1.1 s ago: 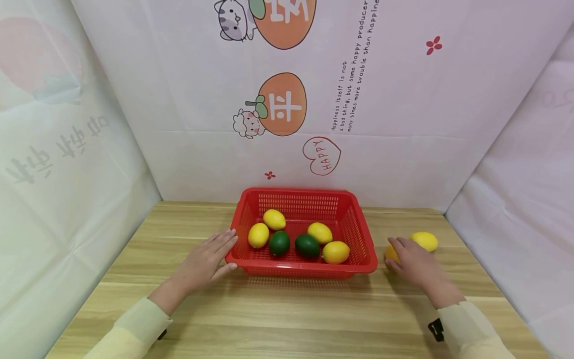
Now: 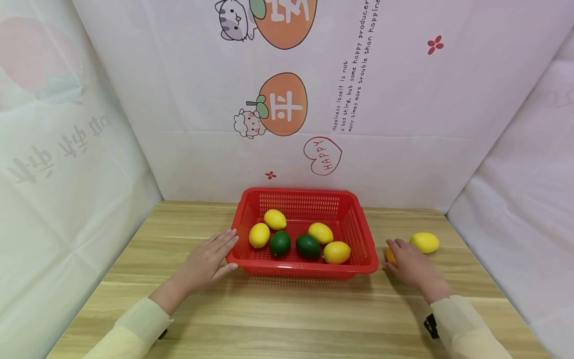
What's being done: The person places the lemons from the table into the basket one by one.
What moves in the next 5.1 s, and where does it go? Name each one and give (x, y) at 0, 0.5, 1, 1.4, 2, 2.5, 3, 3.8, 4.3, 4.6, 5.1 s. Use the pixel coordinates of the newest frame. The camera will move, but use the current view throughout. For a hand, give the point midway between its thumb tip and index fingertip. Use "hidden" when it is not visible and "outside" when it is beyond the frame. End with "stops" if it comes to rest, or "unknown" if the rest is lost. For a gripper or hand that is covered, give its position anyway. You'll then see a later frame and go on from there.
yellow lemon: (395, 256) (394, 256) (394, 256) (395, 255) (394, 249) (395, 243) (395, 237) (396, 225) (387, 222) (379, 221) (363, 221)
right hand: (392, 253) (392, 256) (392, 255) (394, 253) (394, 246) (396, 241) (397, 236) (396, 225) (385, 223) (375, 225) (362, 223)

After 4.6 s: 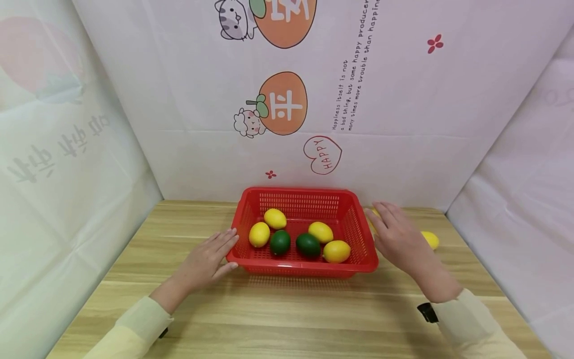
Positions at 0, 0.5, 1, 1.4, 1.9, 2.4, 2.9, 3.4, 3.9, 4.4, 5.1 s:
yellow lemon: (378, 220) (363, 220) (347, 221) (338, 222) (324, 222) (309, 226) (302, 232) (298, 235) (295, 237) (294, 239) (292, 257)
right hand: (375, 224) (362, 223) (345, 225) (336, 225) (321, 230) (308, 233) (300, 233) (295, 236) (292, 239) stops

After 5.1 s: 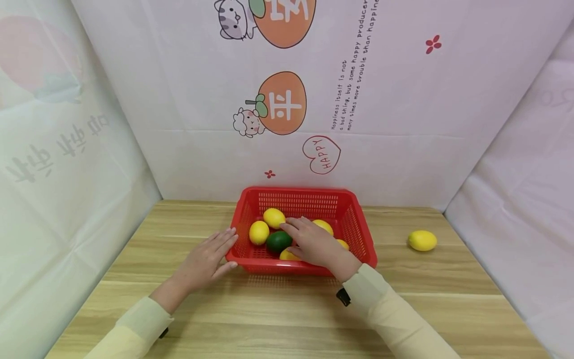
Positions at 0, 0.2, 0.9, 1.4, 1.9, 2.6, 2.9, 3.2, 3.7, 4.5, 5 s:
right hand: (289, 240) (290, 240) (296, 238) (308, 235) (318, 233) (336, 229) (345, 228) (356, 227) (376, 225) (401, 226) (412, 230)

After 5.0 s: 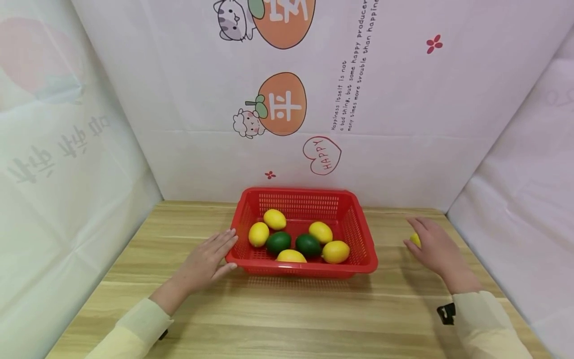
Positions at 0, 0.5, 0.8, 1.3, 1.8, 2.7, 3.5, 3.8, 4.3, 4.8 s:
right hand: (413, 231) (418, 234) (418, 235) (418, 238) (417, 238) (418, 240) (420, 241) (421, 240) (425, 235) (424, 232)

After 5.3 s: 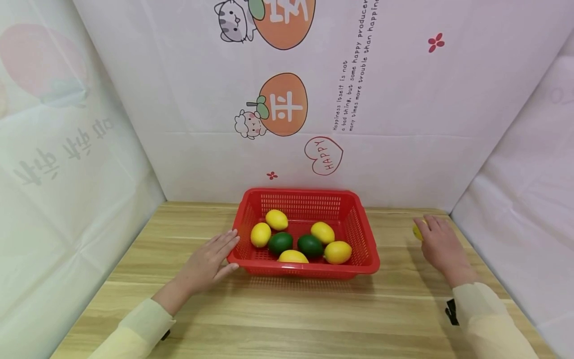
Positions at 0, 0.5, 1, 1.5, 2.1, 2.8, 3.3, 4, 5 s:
yellow lemon: (421, 230) (418, 226) (412, 222) (407, 219) (397, 215) (377, 208) (363, 207) (351, 206) (336, 214)
right hand: (427, 229) (424, 225) (418, 222) (412, 220) (401, 215) (380, 211) (367, 211) (354, 210) (339, 217)

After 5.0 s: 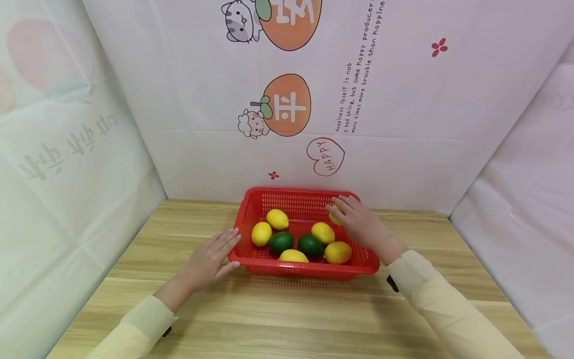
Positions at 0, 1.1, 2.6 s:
yellow lemon: (337, 214) (334, 226) (335, 231)
right hand: (340, 218) (337, 229) (339, 231)

